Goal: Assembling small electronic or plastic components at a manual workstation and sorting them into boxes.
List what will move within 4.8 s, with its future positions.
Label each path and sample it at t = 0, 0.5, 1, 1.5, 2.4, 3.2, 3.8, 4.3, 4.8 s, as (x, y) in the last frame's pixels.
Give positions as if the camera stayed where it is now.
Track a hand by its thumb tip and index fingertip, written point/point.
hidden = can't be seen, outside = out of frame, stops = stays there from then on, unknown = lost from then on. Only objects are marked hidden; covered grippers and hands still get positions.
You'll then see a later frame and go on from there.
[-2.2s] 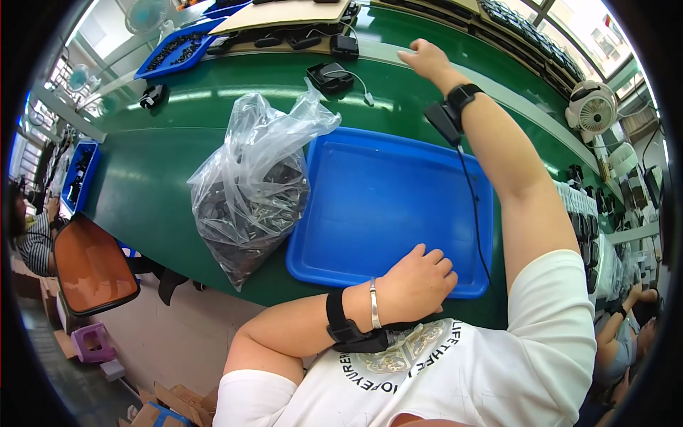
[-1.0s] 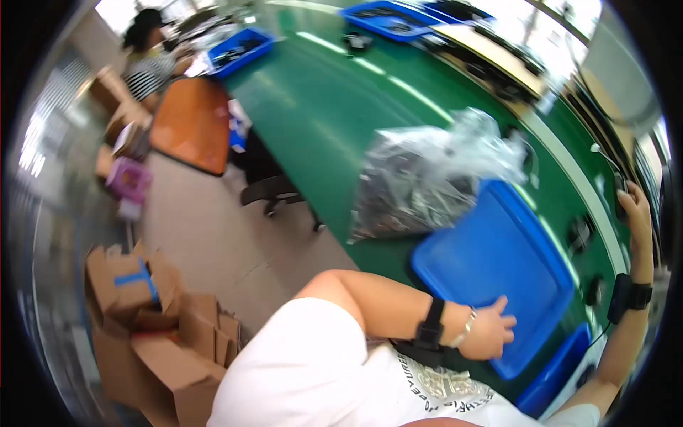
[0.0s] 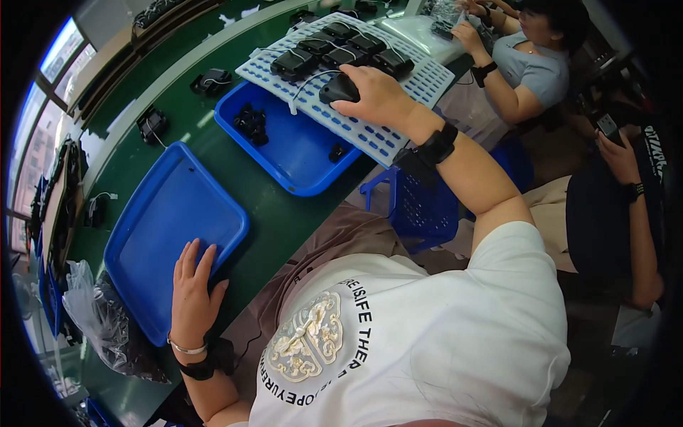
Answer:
blue plastic tray: (174, 237) (174, 237) (174, 237) (188, 258) (224, 279) (203, 338) (187, 362) (197, 378) (237, 393)
left hand: (220, 277)/(218, 245) (193, 287)/(186, 274) (211, 307)/(205, 301) (205, 336)/(198, 328) (212, 399)/(186, 413) (263, 400)/(255, 382) (259, 380)/(256, 362) (252, 355)/(253, 337) (326, 335)/(331, 333)
right hand: (346, 99)/(354, 61) (341, 95)/(349, 58) (382, 231)/(360, 220) (342, 256)/(331, 250) (266, 236)/(249, 225) (195, 321)/(175, 325) (194, 330)/(169, 354) (186, 360)/(175, 358) (218, 382)/(216, 377)

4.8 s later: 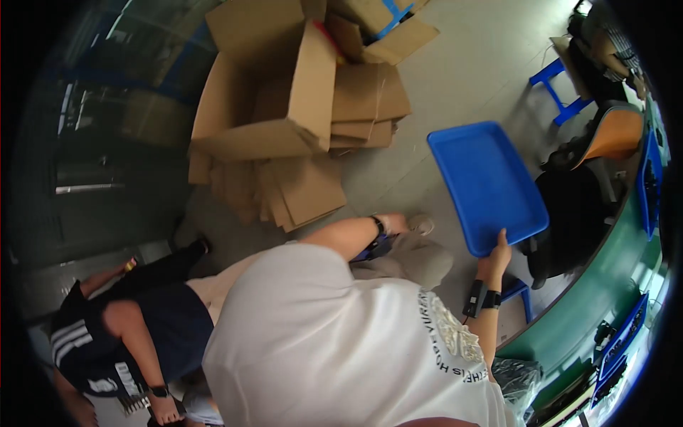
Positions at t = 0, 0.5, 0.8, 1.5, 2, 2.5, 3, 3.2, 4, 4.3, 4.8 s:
blue plastic tray: (487, 186) (501, 151) (494, 88) (492, 69) (476, 54) (465, 59) (441, 49) (432, 51) (421, 52) (422, 50) (414, 52)
cardboard box with blue tape: (374, 13) (374, 13) (363, 0) outside outside (463, 20) stops
bunch of black brackets: hidden hidden hidden hidden hidden (371, 54) (371, 54) (371, 54) (359, 54) (353, 47) (406, 28)
left hand: (408, 236)/(402, 232) (375, 91)/(354, 96) (367, 10)/(339, 7) outside outside (452, 20)/(450, 11) (385, 54)/(363, 56) (377, 54)/(351, 56) (372, 61)/(360, 57) (362, 57)/(353, 53) (408, 33)/(402, 29)
right hand: (504, 232)/(503, 226) (534, 192)/(531, 187) (535, 114)/(531, 114) (524, 69)/(522, 75) (502, 57)/(501, 61) (478, 53)/(477, 57) (464, 47)/(464, 49) (458, 44)/(458, 46) (442, 42)/(442, 46) (443, 41)/(444, 44) (437, 45)/(436, 48)

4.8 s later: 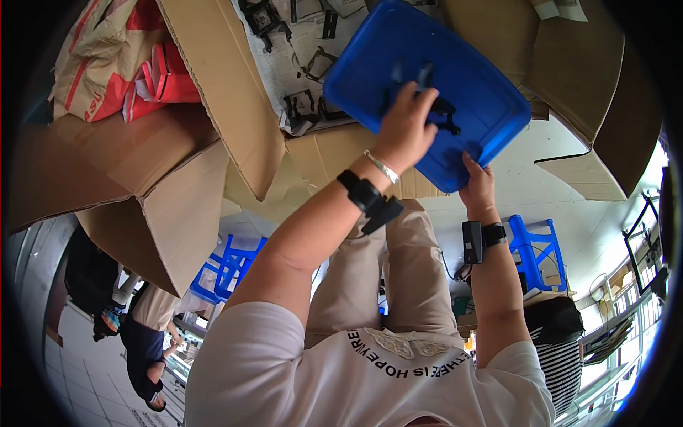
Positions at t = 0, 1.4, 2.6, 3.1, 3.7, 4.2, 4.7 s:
blue plastic tray: (427, 94) (431, 110) (437, 113) (454, 130) (448, 131) (436, 114) (437, 115)
bunch of black brackets: (432, 105) (435, 118) (443, 121) (469, 147) (458, 147) (439, 128) hidden
bunch of black brackets: (307, 109) (304, 100) (416, 122) (423, 143) (410, 142) (391, 119) (393, 123)
black bracket: hidden hidden hidden (346, 14) (356, 6) (354, 16) (460, 121)
bunch of black brackets: hidden hidden hidden hidden (316, 2) (316, 2) (341, 29)
left hand: (423, 117)/(423, 93) (330, 81)/(308, 61) (432, 139)/(441, 131) (348, 75)/(339, 56) (350, 15)/(359, 5) (374, 44)/(377, 38) (341, 37)/(328, 22)
right hand: (467, 153)/(465, 142) (478, 172)/(474, 162) (479, 173)/(476, 162) (492, 189)/(488, 179) (486, 189)/(481, 179) (473, 173)/(470, 162) (474, 172)/(471, 161)

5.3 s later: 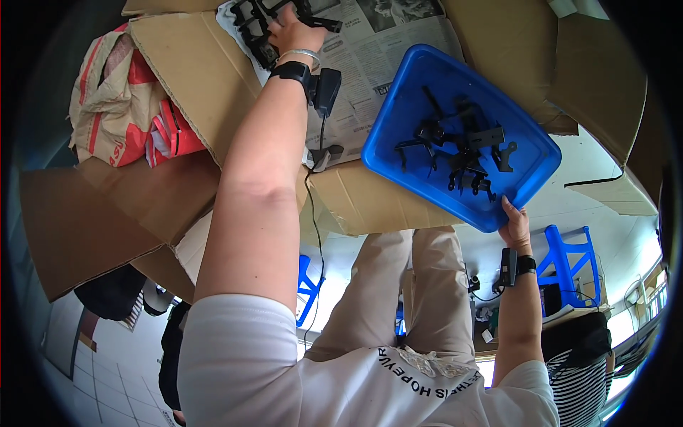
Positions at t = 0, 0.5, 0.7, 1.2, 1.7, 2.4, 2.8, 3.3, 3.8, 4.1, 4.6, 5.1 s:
blue plastic tray: (461, 137) (461, 138) (465, 142) (448, 128) (446, 120) (449, 125) (449, 122) (443, 111) (441, 114) (446, 116) (447, 117) (441, 121)
bunch of black brackets: (309, 19) (309, 11) (313, 14) (488, 198) (461, 157) (466, 161) (466, 158) hidden hidden hidden hidden hidden
bunch of black brackets: (254, 37) (254, 37) (254, 37) (254, 37) (254, 37) (259, 20) (276, 68) (477, 154) (451, 137) hidden hidden hidden
small bunch of black brackets: hidden hidden hidden hidden hidden hidden hidden (276, 51) (278, 48) (288, 56) (439, 107) (451, 149)
left hand: (314, 21)/(301, 6) (308, 21)/(306, 8) (310, 19)/(308, 16) (461, 188)/(472, 184) (303, 55)/(266, 50) (278, 45)/(274, 38) (270, 64)/(266, 63) (434, 141)/(445, 128) (274, 47)/(263, 38) (281, 53)/(269, 45) (416, 107)/(410, 76) outside
right hand: (505, 198)/(502, 185) (504, 199)/(501, 186) (504, 199)/(500, 186) (493, 190)/(490, 177) (494, 182)/(491, 169) (500, 186)/(497, 171) (495, 181)/(494, 167) (495, 170)/(492, 158) (497, 173)/(493, 159) (496, 174)/(493, 158) (495, 174)/(491, 160) (496, 183)/(494, 166)

